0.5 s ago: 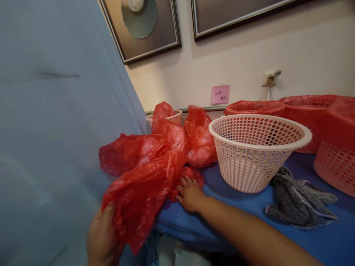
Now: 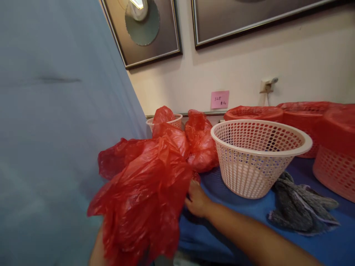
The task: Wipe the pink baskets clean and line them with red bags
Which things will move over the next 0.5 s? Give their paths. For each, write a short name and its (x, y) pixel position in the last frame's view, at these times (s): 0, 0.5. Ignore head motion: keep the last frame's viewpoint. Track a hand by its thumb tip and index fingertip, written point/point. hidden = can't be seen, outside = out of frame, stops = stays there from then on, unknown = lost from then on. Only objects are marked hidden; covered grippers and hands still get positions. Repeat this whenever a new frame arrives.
right hand: (177, 196)/(172, 182) (237, 196)/(225, 186)

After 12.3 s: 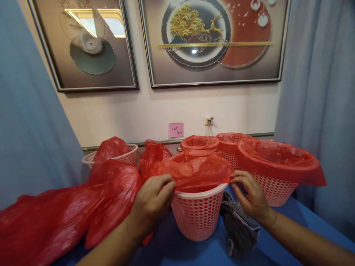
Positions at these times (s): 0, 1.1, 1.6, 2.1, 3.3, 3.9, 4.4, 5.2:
pink perforated basket: (197, 205) (194, 186) (196, 174) (218, 155) (221, 152) (220, 169) (218, 173) (217, 176)
red plastic bag: (192, 173) (195, 171) (196, 163) (218, 140) (222, 129) (223, 152) (222, 156) (219, 159)
gray wiping cloth: (240, 225) (240, 225) (240, 225) (240, 225) (249, 243) (239, 242) (237, 241) (232, 235)
left hand: (171, 188)/(175, 187) (175, 189)/(182, 175) (172, 185)/(180, 180) (203, 156)/(202, 156) (203, 141)/(201, 139) (213, 165)/(213, 166) (211, 169)/(211, 169) (204, 175)/(208, 176)
right hand: (234, 185)/(230, 183) (239, 221)/(232, 210) (258, 235)/(251, 230) (267, 237)/(260, 233) (249, 240)/(238, 230) (249, 252)/(235, 238) (249, 252)/(236, 239) (246, 252)/(232, 237)

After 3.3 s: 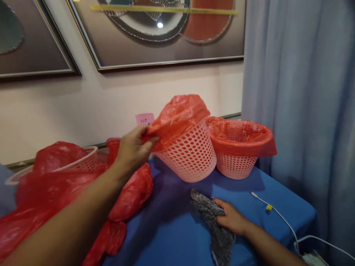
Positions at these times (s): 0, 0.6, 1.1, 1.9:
pink perforated basket: (185, 144) (189, 161) (187, 166) (185, 170)
red plastic bag: (179, 120) (185, 145) (185, 149) (182, 153)
gray wiping cloth: (216, 225) (207, 228) (205, 228) (202, 223)
left hand: (158, 137)/(155, 136) (175, 161)/(175, 162) (173, 166)/(174, 166) (167, 173)/(170, 175)
right hand: (218, 221)/(209, 214) (217, 233)/(205, 224) stops

